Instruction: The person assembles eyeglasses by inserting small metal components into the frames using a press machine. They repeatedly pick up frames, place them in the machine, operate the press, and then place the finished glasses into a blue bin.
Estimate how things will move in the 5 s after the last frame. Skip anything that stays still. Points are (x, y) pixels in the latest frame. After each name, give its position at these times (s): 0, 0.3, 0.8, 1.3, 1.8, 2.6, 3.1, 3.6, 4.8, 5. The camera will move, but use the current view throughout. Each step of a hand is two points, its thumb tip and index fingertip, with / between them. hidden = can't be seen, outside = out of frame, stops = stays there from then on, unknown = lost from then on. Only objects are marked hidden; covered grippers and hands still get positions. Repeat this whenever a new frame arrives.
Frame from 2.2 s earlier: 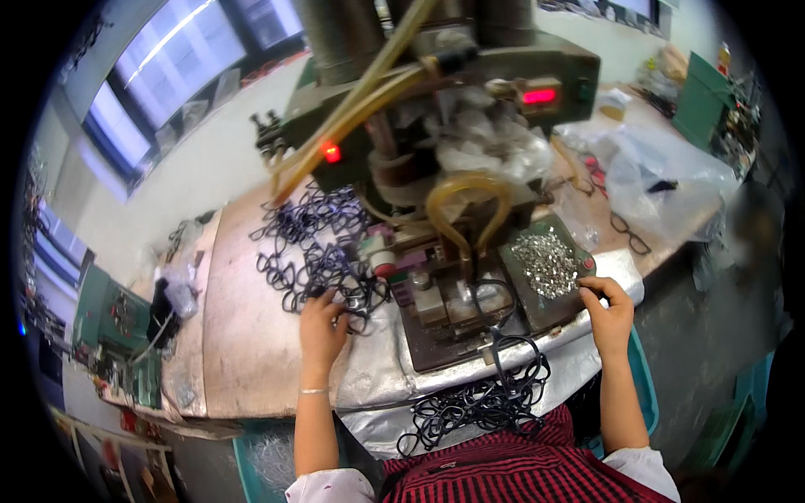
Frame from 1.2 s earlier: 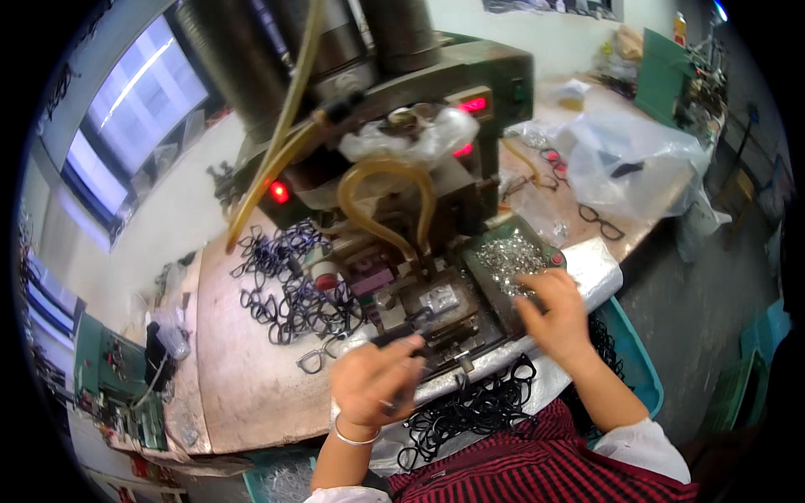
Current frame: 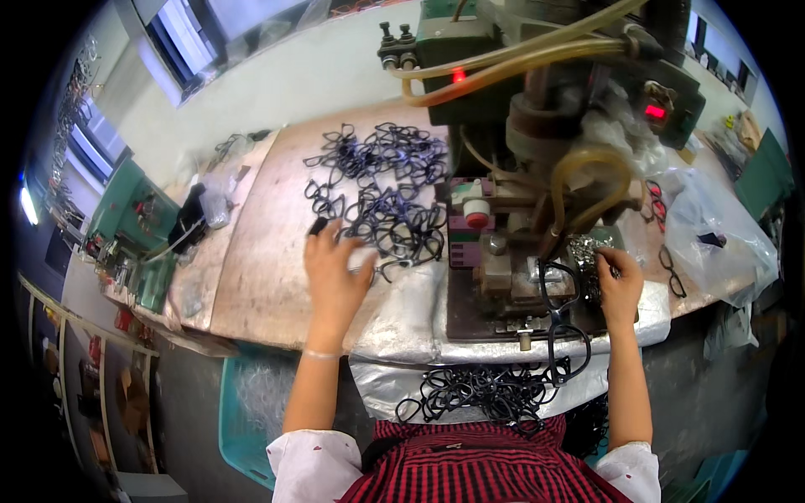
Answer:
black eyeglass frame: hidden (363, 272) (386, 262) (477, 202) (462, 222) (566, 314) (559, 323) (559, 323) hidden hidden
black eyeglass frame: hidden hidden hidden hidden hidden (383, 280) (383, 280) (356, 277) (571, 310) (574, 311)
left hand: (372, 259)/(363, 249) (366, 276)/(358, 272) (381, 251)/(379, 247) (461, 222)/(448, 206) (456, 236)/(446, 215) (540, 332)/(551, 331) (453, 341)/(465, 333) (355, 267)/(336, 268) (526, 330)/(541, 328) (544, 336)/(550, 334)
right hand: (601, 258)/(602, 252) (615, 276)/(615, 266) (556, 254)/(564, 224) (551, 256)/(563, 217) (546, 260)/(559, 223) (608, 267)/(614, 264) (582, 264)/(584, 257) (591, 262)/(593, 252) (600, 280)/(606, 268) (602, 275)/(607, 272)

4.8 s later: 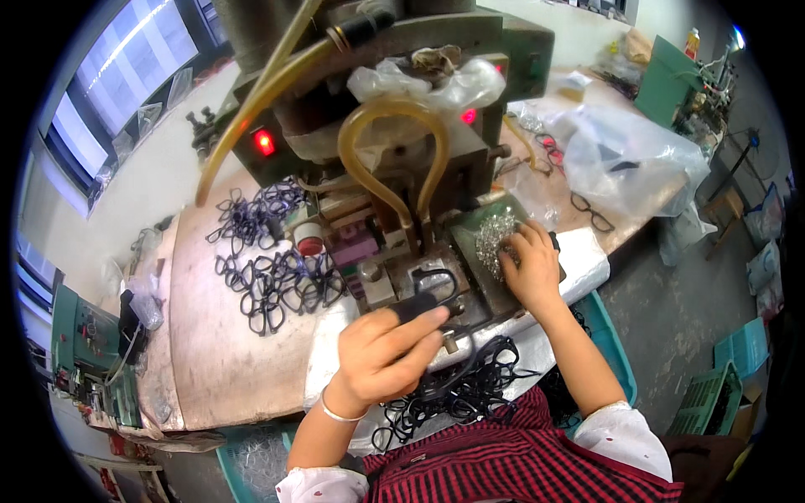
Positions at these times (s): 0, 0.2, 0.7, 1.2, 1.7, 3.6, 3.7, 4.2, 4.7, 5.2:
black eyeglass frame: hidden hidden hidden (281, 298) (292, 305) (455, 320) (455, 320) (455, 320) hidden hidden
black eyeglass frame: hidden hidden hidden hidden hidden (249, 287) (242, 280) (284, 295) (441, 317) (451, 306)
left hand: (427, 340)/(435, 335) (450, 338)/(453, 335) (375, 338)/(376, 329) (289, 300)/(289, 289) (283, 303)/(279, 302) (257, 295)/(254, 290) (254, 292)/(251, 288) (282, 300)/(272, 291) (419, 334)/(423, 335) (454, 335)/(458, 330)
right hand: (506, 255)/(509, 242) (508, 249)/(513, 244) (510, 236)/(512, 230) (514, 260)/(513, 251) (435, 260)/(441, 223) (537, 269)/(535, 259) (529, 269)/(527, 259) (433, 259)/(436, 218) (507, 252)/(511, 241) (510, 233)/(510, 229)

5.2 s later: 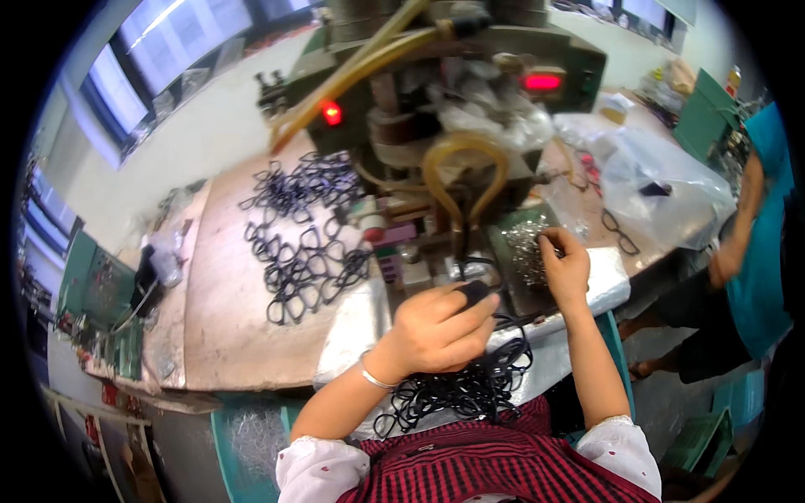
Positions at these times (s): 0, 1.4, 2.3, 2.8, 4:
black eyeglass frame: hidden (327, 250) (477, 278) (471, 298) (486, 316)
left hand: (483, 328)/(489, 323) (310, 255)/(308, 243) (498, 321)/(502, 325) (478, 335)/(483, 326) (302, 258)/(310, 263)
right hand: (546, 242)/(546, 237) (462, 257)/(473, 220) (523, 250)/(531, 244) (508, 243)/(509, 234) (478, 257)/(486, 217)

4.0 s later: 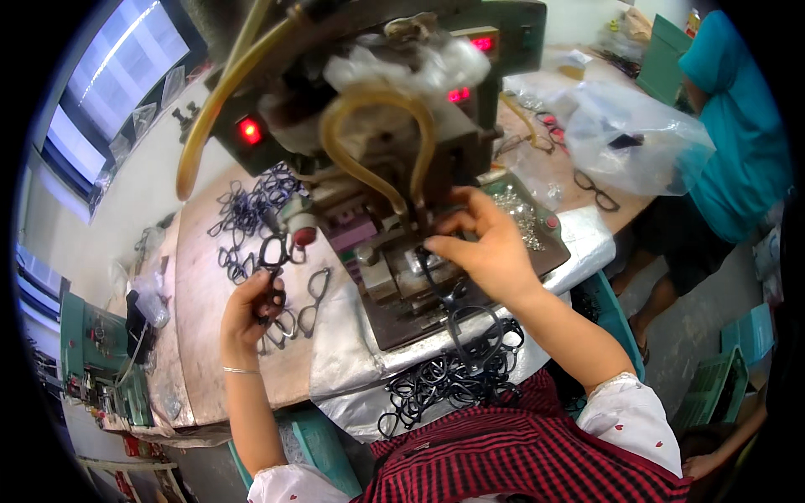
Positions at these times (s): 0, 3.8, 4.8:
left hand: (267, 275)/(276, 278) (289, 294)/(285, 281) (262, 230)/(257, 211)
right hand: (434, 241)/(437, 196) (603, 321)/(603, 320) (412, 249)/(423, 205)

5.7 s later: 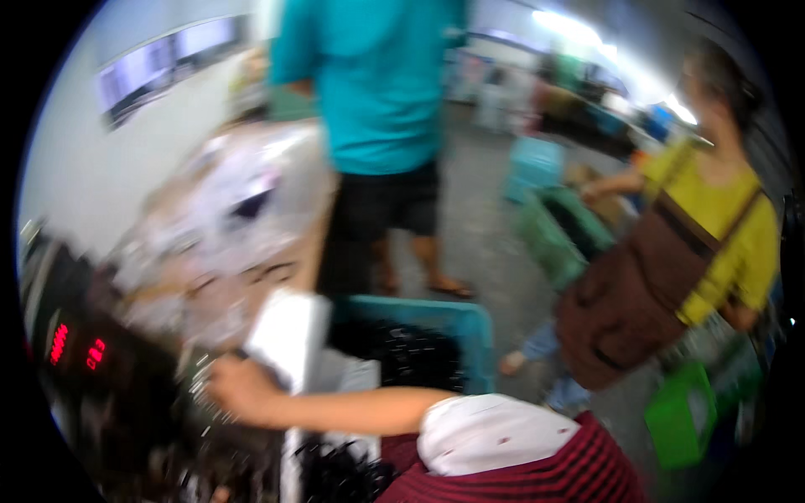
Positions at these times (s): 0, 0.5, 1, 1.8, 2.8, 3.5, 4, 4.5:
left hand: outside/(229, 484) outside outside unknown
right hand: (224, 394)/(224, 392) (517, 236)/(519, 235) (316, 352)/(310, 345) (171, 479)/(147, 443) (222, 408)/(227, 402) (213, 420)/(204, 415) (222, 400)/(215, 392) (516, 253)/(519, 256)

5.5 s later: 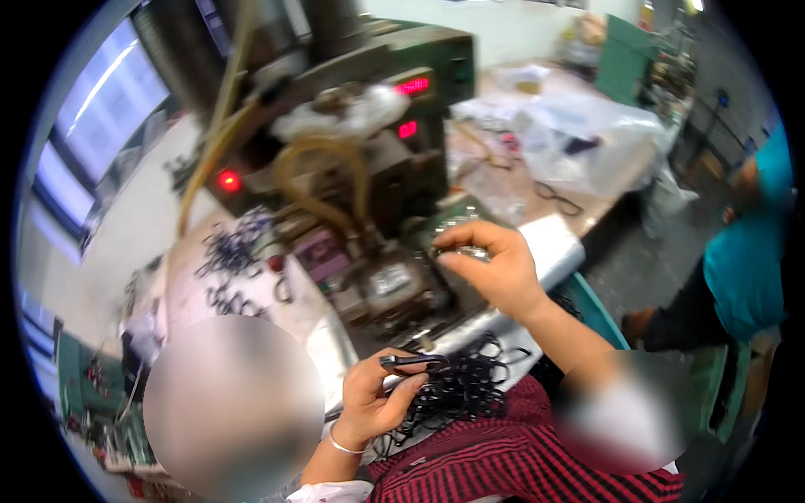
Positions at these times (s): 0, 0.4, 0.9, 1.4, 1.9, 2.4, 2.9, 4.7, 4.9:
black eyeglass frame: (413, 363) (272, 254) (415, 312) (425, 304) (424, 313) (424, 313) (424, 313) hidden hidden
black eyeglass frame: hidden hidden hidden hidden hidden (233, 314) (273, 322) hidden (493, 310)
left hand: (403, 370)/(399, 359) (271, 267)/(259, 261) (411, 336)/(412, 332) (430, 325)/(427, 324) (279, 287)/(279, 274) (241, 317)/(241, 321) (268, 324)/(267, 321) (272, 299)/(261, 288) (265, 326)/(264, 318)
right hand: (448, 258)/(443, 241) (392, 268)/(399, 228) (463, 230)/(460, 213) (465, 237)/(470, 234) (482, 248)/(480, 240) (517, 279)/(515, 269) (409, 264)/(409, 227) (524, 248)/(520, 239) (538, 263)/(537, 255)

